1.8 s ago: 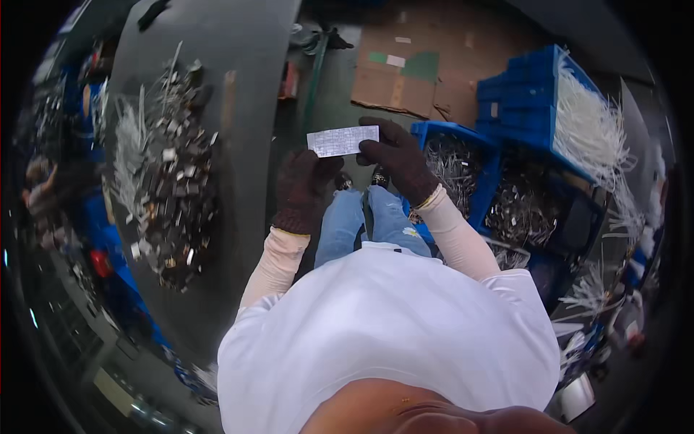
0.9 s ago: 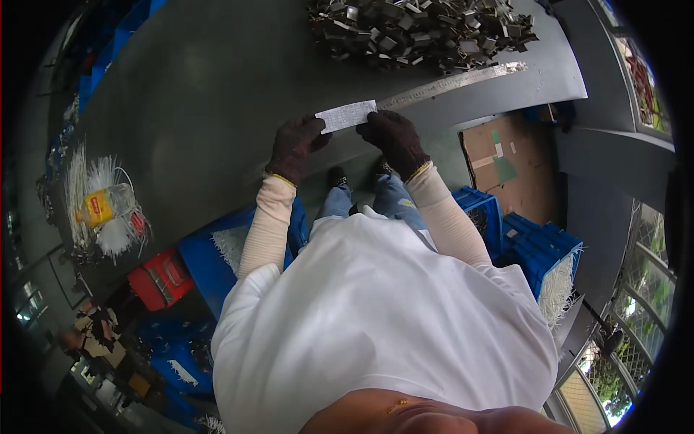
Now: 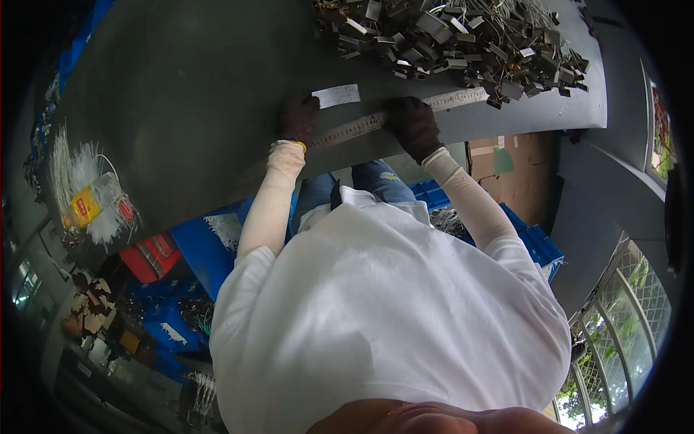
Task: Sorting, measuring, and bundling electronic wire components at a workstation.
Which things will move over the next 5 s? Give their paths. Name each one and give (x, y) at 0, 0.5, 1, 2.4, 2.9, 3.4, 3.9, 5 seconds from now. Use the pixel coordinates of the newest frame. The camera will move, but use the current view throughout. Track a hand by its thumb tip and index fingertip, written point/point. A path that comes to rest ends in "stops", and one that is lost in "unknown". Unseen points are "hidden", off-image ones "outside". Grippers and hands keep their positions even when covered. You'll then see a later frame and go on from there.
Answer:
white paper slip: (335, 95) (332, 62) stops
long steel ruler: (363, 125) (379, 100) stops
white wire with small metal component: hidden hidden hidden hidden hidden (249, 96) (246, 152) (322, 128)
left hand: (314, 99)/(312, 97) (315, 67)/(313, 70) (315, 64)/(314, 64) (314, 92)/(310, 84) (318, 67)/(325, 63) (232, 170)/(239, 170) (220, 257)/(227, 259) (224, 167)/(222, 165)
right hand: (388, 125)/(387, 105) (352, 79)/(355, 70) (361, 108)/(365, 86) (391, 174)/(390, 157) (388, 185)/(387, 168) (340, 171)/(337, 152) (219, 193)/(217, 187) (392, 117)/(396, 113)

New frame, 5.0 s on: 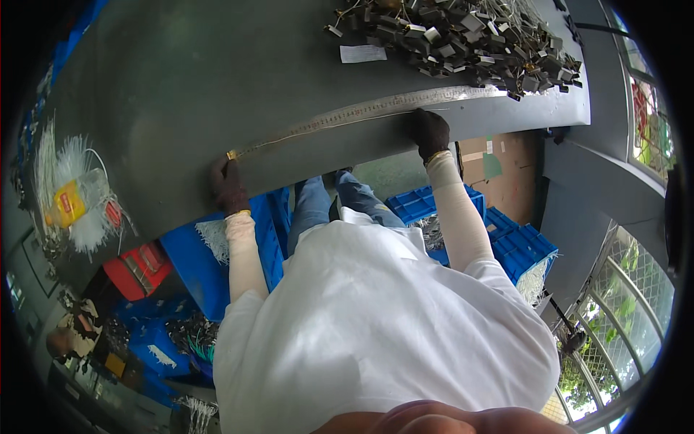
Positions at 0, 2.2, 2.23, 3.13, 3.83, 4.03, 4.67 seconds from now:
right hand: (409, 114)/(411, 111) (395, 131)/(402, 105) (395, 131)/(402, 104) (399, 126)/(403, 102) (397, 127)/(404, 105) stops

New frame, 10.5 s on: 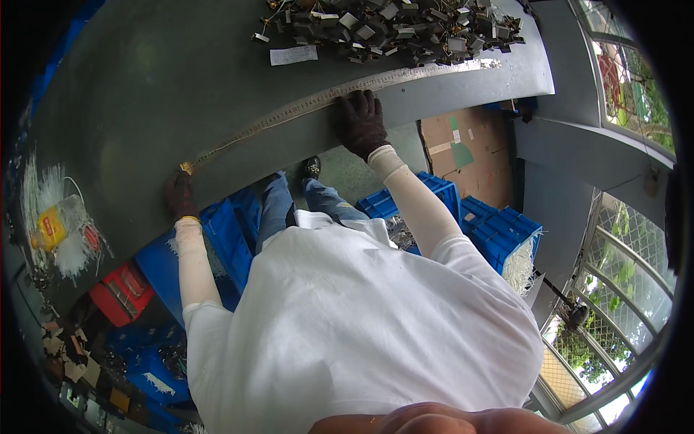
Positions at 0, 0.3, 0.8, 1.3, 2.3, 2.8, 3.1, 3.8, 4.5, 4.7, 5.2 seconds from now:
short white sleeve tube: hidden hidden hidden hidden hidden hidden (212, 257) (216, 220) (216, 171) stops
left hand: (184, 172)/(187, 172) (184, 173)/(187, 173) (181, 169)/(185, 174) (182, 170)/(185, 169) (198, 269)/(197, 271) (213, 255)/(213, 254) (210, 263)/(211, 263) (204, 230)/(201, 221) (229, 189)/(219, 174) (248, 193)/(229, 171) (245, 189)/(225, 167)
right hand: (338, 122)/(343, 96) (337, 121)/(342, 96) (337, 122)/(342, 95) (337, 121)/(341, 94) (330, 202)/(321, 190) (336, 217)/(337, 210) (323, 224)/(321, 217) (230, 214)/(230, 209) (234, 167)/(233, 163) (234, 167)/(231, 160) (239, 182)/(231, 167)

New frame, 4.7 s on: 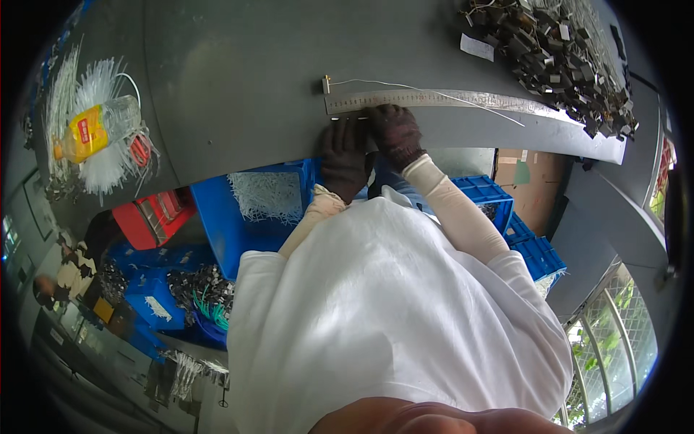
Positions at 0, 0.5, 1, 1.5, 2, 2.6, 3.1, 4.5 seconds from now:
white wire with small metal component: (428, 90) (428, 90) (428, 90) (428, 90) (428, 90) (428, 90) (428, 90) (373, 95)
short white sleeve tube: (349, 118) (355, 117) (355, 114) (356, 114) (348, 114) (348, 114) (353, 114) (273, 79)
left hand: (374, 154)/(364, 123) (373, 148)/(362, 119) (370, 144)/(361, 117) (363, 146)/(355, 120) (362, 147)/(353, 127) (369, 147)/(359, 117) (370, 144)/(359, 117) (302, 116)/(301, 111)
right hand: (373, 123)/(370, 113) (373, 140)/(369, 121) (371, 140)/(366, 116) (368, 138)/(365, 107) (370, 118)/(367, 107) (368, 119)/(367, 111) (376, 138)/(372, 120) (395, 111)/(390, 100)

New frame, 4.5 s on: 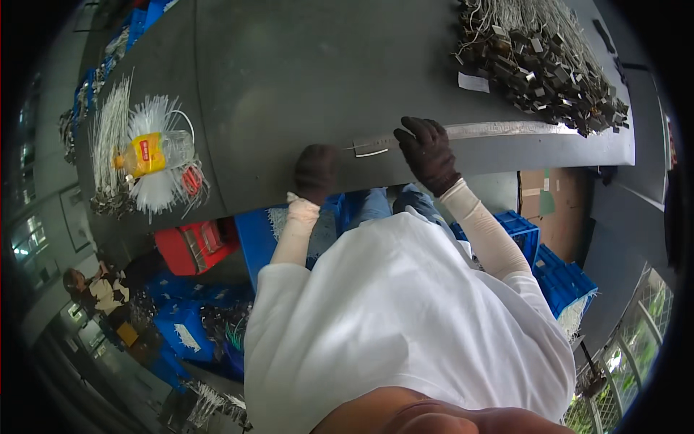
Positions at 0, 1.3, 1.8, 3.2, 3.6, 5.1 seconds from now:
long steel ruler: (483, 129) (474, 154) (439, 153) (201, 143) (214, 85) (264, 111)
white wire with small metal component: (389, 139) (370, 94) stops
left hand: (330, 159)/(329, 155) (397, 186)/(400, 169) (345, 183)/(343, 178) (235, 207)/(233, 209) (227, 192)/(212, 181) (448, 240)/(446, 228)
right hand: (403, 147)/(397, 137) (440, 174)/(438, 163) (440, 158)/(436, 146) (385, 156)/(376, 145) (461, 246)/(473, 226) (443, 282)/(439, 259)

